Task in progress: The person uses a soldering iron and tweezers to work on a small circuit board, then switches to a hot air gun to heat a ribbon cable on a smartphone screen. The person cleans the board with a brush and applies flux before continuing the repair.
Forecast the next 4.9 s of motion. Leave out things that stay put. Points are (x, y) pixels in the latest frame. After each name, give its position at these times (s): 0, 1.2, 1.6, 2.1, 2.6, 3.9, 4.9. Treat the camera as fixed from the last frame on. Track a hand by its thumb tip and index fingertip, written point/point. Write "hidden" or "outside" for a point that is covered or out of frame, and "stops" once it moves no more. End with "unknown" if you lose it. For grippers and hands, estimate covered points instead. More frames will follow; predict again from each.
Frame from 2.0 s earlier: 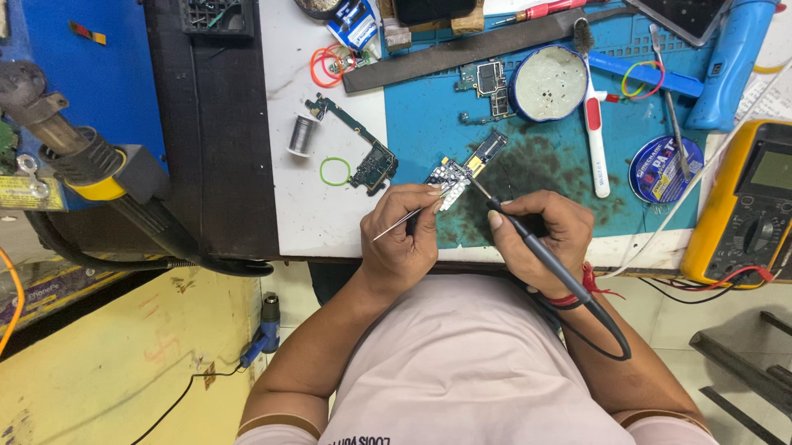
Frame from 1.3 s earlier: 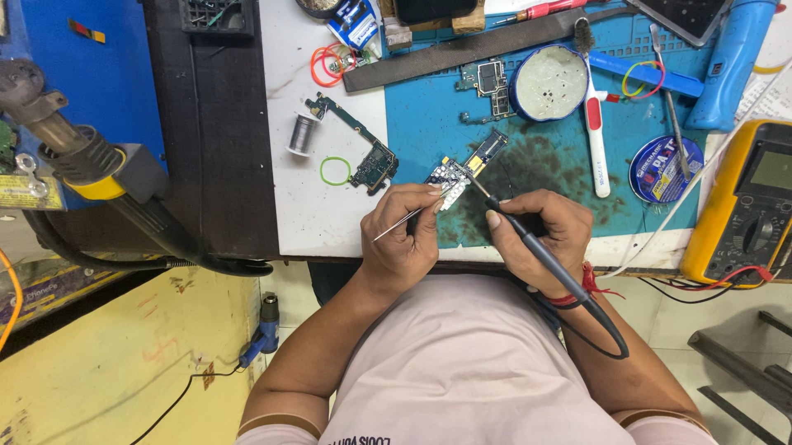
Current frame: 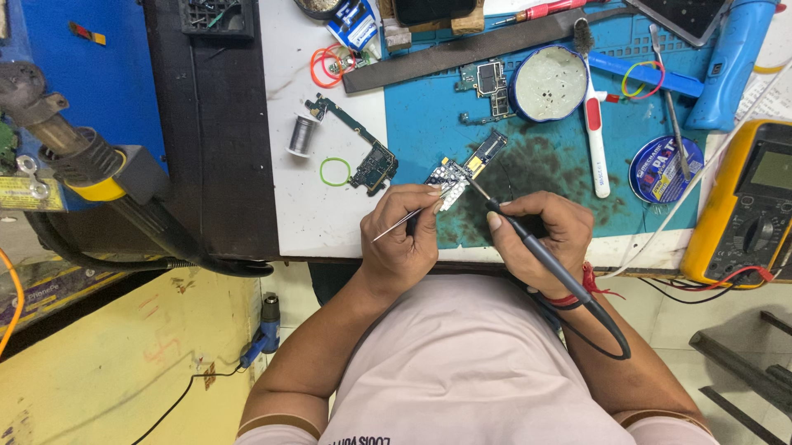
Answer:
grey soldering iron: (535, 244) (531, 241) (529, 240) (528, 239) (526, 239) stops

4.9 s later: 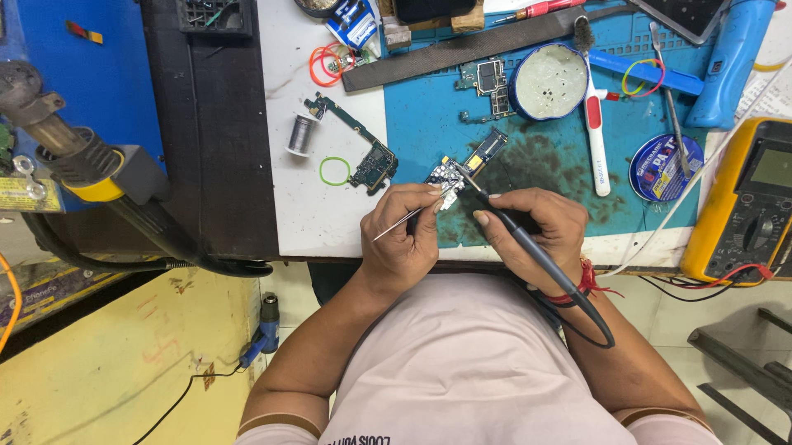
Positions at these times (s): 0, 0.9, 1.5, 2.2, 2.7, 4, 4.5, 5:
grey soldering iron: (521, 236) (524, 238) (525, 237) (529, 238) (529, 238) (530, 240) (533, 242) (536, 243)
right hand: (481, 214)/(495, 199) (485, 213)/(497, 200) (489, 211)/(500, 199) (494, 210)/(503, 202) (494, 209)/(504, 201) (493, 212)/(503, 204) (497, 212)/(507, 205) (499, 212)/(510, 207)

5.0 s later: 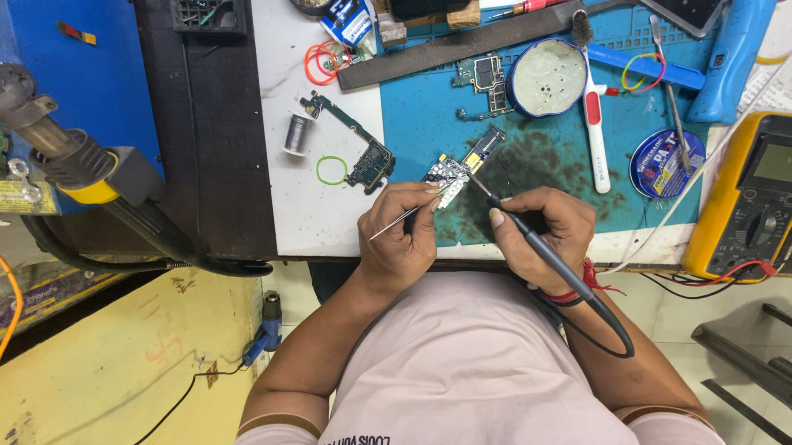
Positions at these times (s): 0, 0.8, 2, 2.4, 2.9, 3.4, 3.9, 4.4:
right hand: (499, 209)/(509, 205) (498, 207)/(508, 202) (496, 205)/(505, 198) (494, 205)/(502, 197) (490, 208)/(500, 198) stops

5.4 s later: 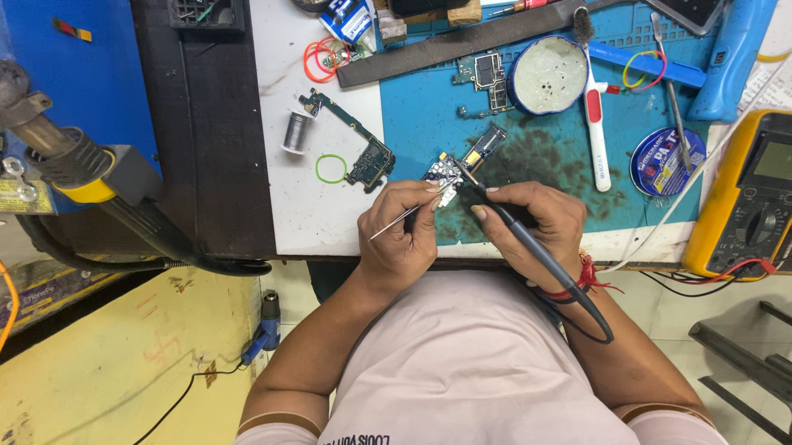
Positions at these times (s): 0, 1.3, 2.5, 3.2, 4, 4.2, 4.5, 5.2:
grey soldering iron: (520, 231) (520, 233) (524, 234) (529, 235) (532, 235) stops
right hand: (479, 209)/(493, 193) (479, 210)/(493, 194) (485, 210)/(498, 198) (494, 205)/(503, 196) (497, 206)/(505, 198) (496, 205)/(506, 197) (495, 206)/(507, 199) (497, 208)/(509, 203)

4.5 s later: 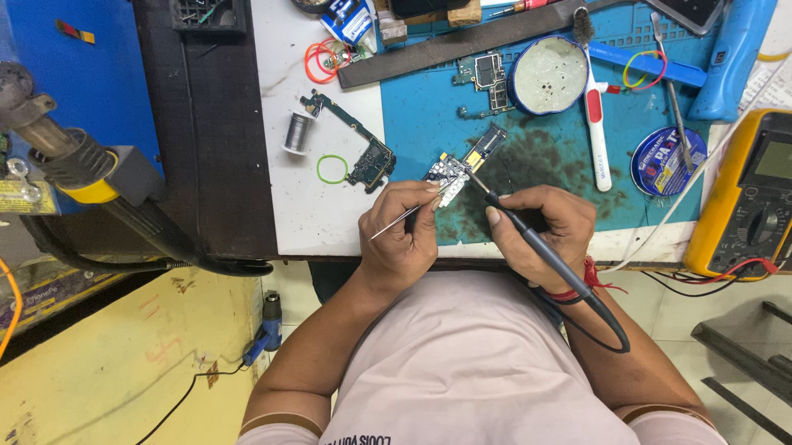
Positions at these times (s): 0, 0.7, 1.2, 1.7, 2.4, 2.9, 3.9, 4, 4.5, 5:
grey soldering iron: (533, 237) (537, 240) (539, 242) (566, 263) (512, 327) outside outside stops
metal tweezers: (413, 209) (414, 209) (413, 209) (400, 209) (323, 267) (271, 330) (332, 308) (363, 297) (413, 97) (359, 116)
white and red toothbrush: (594, 105) (594, 105) (594, 105) (594, 105) (594, 105) (594, 105) (594, 105) (594, 105) (579, 110) (510, 189)
left hand: (436, 196)/(431, 192) (436, 197)/(431, 193) (437, 195)/(431, 191) (434, 194)/(425, 190) (324, 272)/(324, 261) (286, 329)/(292, 317) (351, 305)/(358, 298) (369, 281)/(373, 278) (441, 149)/(418, 111) (452, 218)/(430, 176)
right hand: (495, 207)/(507, 200) (497, 209)/(509, 205) (498, 208)/(510, 205) (522, 211)/(534, 208) (456, 230)/(480, 219) outside (257, 64)/outside (346, 156)/(353, 113) (588, 155)/(620, 123) (533, 241)/(532, 206)

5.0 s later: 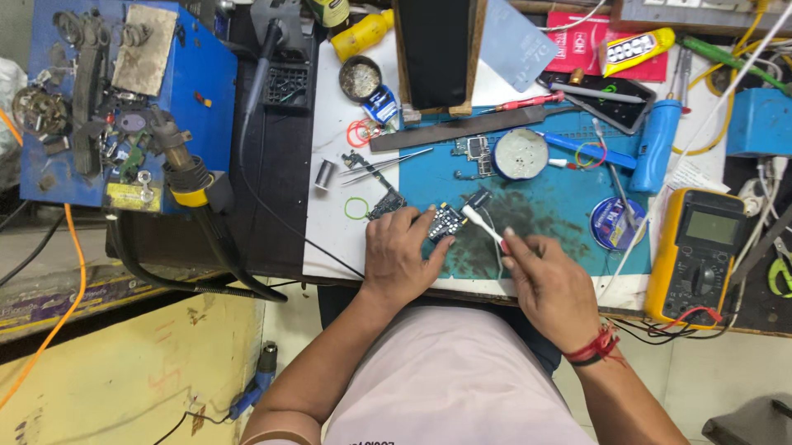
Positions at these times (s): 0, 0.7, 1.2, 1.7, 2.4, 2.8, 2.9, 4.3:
white and red toothbrush: (499, 240) (493, 243) (485, 247) (538, 245) (492, 235) (485, 238) (484, 241) (614, 147)
left hand: (449, 244)/(433, 211) (451, 240)/(435, 207) (451, 243)/(435, 211) (452, 247)/(437, 209) (454, 246)/(434, 194) (453, 247)/(435, 196) (453, 245)/(435, 196) (452, 249)/(441, 206)
right hand: (511, 266)/(509, 238) (497, 263)/(490, 233) (491, 269)/(485, 241) (538, 259)/(534, 238) (494, 259)/(476, 236) (492, 254)/(474, 236) (490, 256)/(471, 237) (585, 155)/(582, 145)

